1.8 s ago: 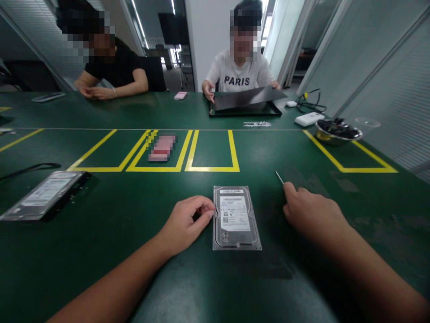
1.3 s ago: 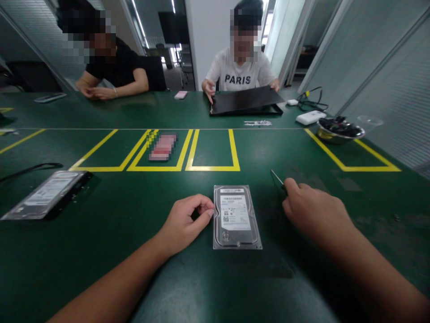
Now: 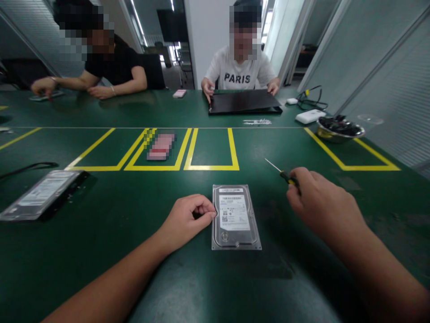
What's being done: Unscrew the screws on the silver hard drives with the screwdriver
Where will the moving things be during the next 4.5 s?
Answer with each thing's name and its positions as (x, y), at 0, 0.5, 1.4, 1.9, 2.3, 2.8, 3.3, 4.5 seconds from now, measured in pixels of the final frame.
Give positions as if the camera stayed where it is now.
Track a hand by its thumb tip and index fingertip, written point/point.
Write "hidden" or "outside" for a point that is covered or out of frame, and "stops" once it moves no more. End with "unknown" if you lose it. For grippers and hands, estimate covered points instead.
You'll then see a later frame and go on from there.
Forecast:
black and yellow screwdriver: (287, 177) (282, 169) (235, 176) (221, 179) (221, 180) (216, 181) (214, 188) (214, 192)
right hand: (292, 186)/(294, 182) (289, 177)/(298, 168) (232, 173)/(233, 162) (219, 178)/(218, 170) (217, 182)/(217, 173) (215, 191)/(212, 164) (212, 195)/(210, 183) (210, 199)/(210, 188)

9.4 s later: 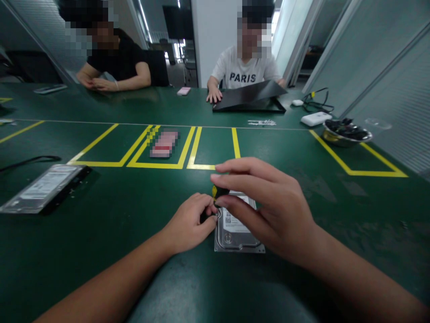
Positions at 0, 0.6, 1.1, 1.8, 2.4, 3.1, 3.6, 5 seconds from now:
right hand: (226, 199)/(214, 187) (227, 198)/(216, 186) (227, 196)/(220, 186) (230, 196)/(215, 182) (238, 194)/(216, 182) (234, 194)/(217, 186) (228, 198)/(217, 186) (225, 200)/(220, 185)

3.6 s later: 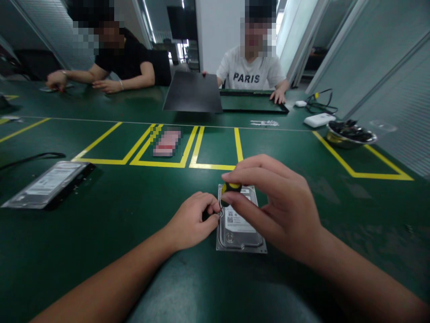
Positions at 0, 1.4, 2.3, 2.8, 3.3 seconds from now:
black and yellow screwdriver: (228, 190) (226, 190) (232, 184) (292, 177) (320, 199)
right hand: (232, 195)/(222, 184) (230, 198)/(225, 182) (221, 194)/(227, 173) (272, 184)/(269, 171) (333, 224)/(310, 216)

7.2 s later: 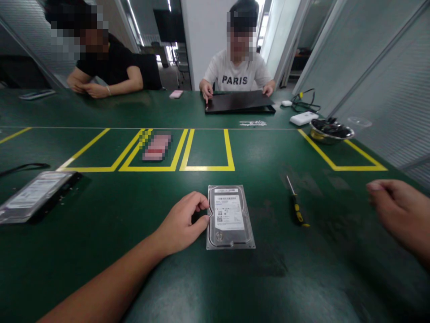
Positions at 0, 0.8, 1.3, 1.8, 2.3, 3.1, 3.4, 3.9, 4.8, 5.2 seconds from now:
left hand: (205, 217)/(207, 212) (217, 224)/(216, 221) (240, 254)/(243, 255) (232, 246)/(239, 243) (223, 237)/(231, 236) (238, 246)/(248, 249) (237, 237)/(245, 239) (231, 207)/(233, 210) (239, 205)/(241, 210) (238, 203)/(242, 205)

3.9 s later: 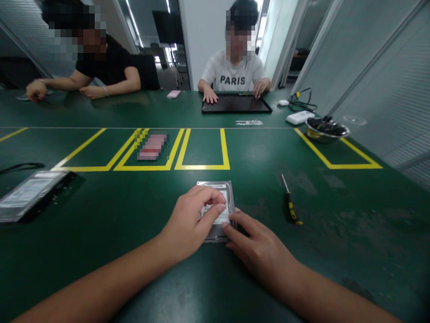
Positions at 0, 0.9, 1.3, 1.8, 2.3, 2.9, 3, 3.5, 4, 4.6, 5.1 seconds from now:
black and yellow screwdriver: (290, 200) (290, 200) (290, 200) (290, 200) (290, 200) (290, 200) (290, 200) (290, 200) (292, 185) (284, 174) (286, 186)
left hand: (221, 204)/(223, 207) (231, 203)/(233, 207) (229, 200)/(233, 202) (235, 202)/(234, 207) (235, 204)/(235, 209) (232, 204)/(236, 209) (233, 203)/(236, 207) (237, 222)/(235, 211) (240, 242)/(238, 218) (236, 240)/(240, 221) (237, 240)/(241, 221)
right hand: (233, 240)/(224, 227) (236, 239)/(226, 233) (237, 241)/(226, 231) (236, 242)/(225, 230) (236, 244)/(226, 232) (236, 245)/(226, 233) (236, 245)/(225, 233) (263, 219)/(261, 214) (291, 208)/(295, 200) (294, 184)/(295, 172) (296, 181)/(293, 177)

